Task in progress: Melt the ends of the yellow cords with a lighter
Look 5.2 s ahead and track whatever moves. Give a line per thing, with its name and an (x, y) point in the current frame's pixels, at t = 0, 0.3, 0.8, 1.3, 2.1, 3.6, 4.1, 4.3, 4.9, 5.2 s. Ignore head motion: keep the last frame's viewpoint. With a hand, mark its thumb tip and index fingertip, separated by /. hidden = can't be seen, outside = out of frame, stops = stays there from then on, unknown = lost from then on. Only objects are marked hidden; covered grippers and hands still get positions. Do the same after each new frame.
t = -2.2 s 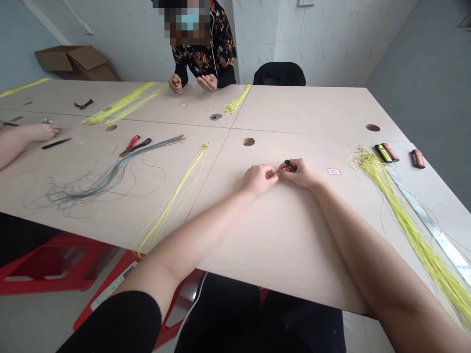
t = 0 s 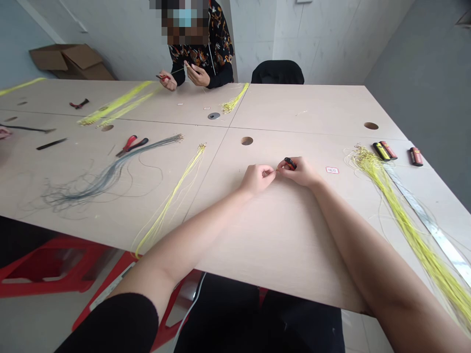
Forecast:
black and red lighter: (290, 163) (288, 164) (288, 164) (288, 163) (287, 163) (287, 165) (286, 166) (288, 164) (289, 161) (278, 170)
single yellow cord: (276, 171) (276, 172) (277, 173) (276, 172) (276, 172) (276, 173) (276, 174) (276, 173) (268, 162) (269, 162)
left hand: (275, 173)/(272, 181) (275, 175)/(273, 182) (274, 175)/(272, 181) (273, 175)/(272, 180) (273, 175)/(271, 180) (273, 175)/(271, 179) (272, 175)/(271, 180) (272, 174)/(270, 179) (271, 163)/(266, 171) (269, 161)/(266, 170)
right hand: (280, 171)/(281, 174) (281, 173)/(279, 175) (280, 173)/(280, 175) (281, 172)/(280, 174) (282, 173)/(280, 174) (282, 173)/(280, 175) (283, 173)/(281, 174) (283, 171)/(281, 172) (293, 141)/(287, 165) (276, 154)/(278, 174)

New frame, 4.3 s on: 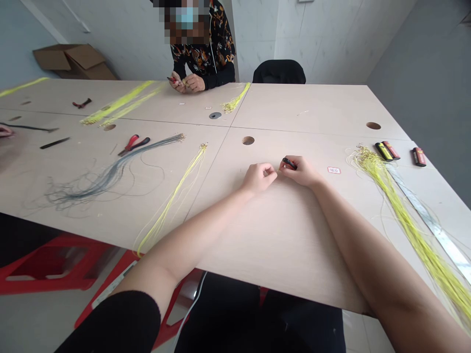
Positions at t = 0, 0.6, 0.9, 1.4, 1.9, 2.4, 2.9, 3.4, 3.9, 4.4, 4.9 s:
black and red lighter: (289, 164) (290, 161) (279, 170) (280, 170) (279, 171) (278, 170) (278, 170) (291, 158) (287, 161) (292, 158) (288, 160)
single yellow cord: (277, 173) (270, 162) stops
left hand: (273, 174)/(272, 179) (272, 162)/(268, 170) (270, 161)/(267, 169) (271, 162)/(267, 170) (271, 162)/(268, 170) (271, 162)/(268, 171) (271, 163)/(269, 170) (270, 163)/(266, 172) stops
right hand: (284, 171)/(282, 172) (294, 140)/(289, 164) (278, 154)/(279, 174) (279, 155)/(282, 176) (277, 163)/(282, 178) (274, 163)/(279, 176) (272, 162)/(279, 174) (276, 158)/(278, 162) (271, 159)/(274, 166) (276, 155)/(278, 161) (271, 161)/(272, 163)

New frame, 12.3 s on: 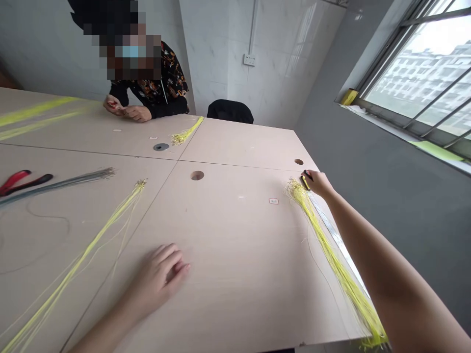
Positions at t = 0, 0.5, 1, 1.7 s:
black and red lighter: (308, 176) (344, 196) (353, 199) (350, 200)
single yellow cord: hidden (341, 234) (358, 253) (374, 260)
right hand: (307, 178)/(303, 179) (338, 198)/(333, 193) (340, 200)/(340, 203) (330, 207)/(335, 219)

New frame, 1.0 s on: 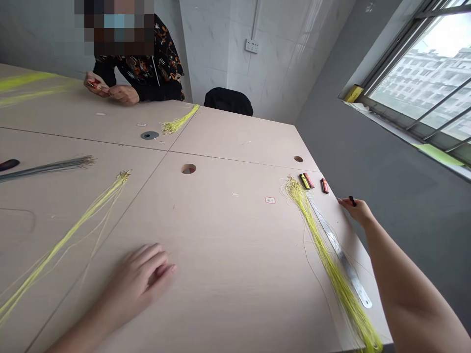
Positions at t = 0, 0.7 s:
single yellow cord: (353, 257) (373, 270)
right hand: (338, 201)/(338, 205) (330, 210)/(334, 223)

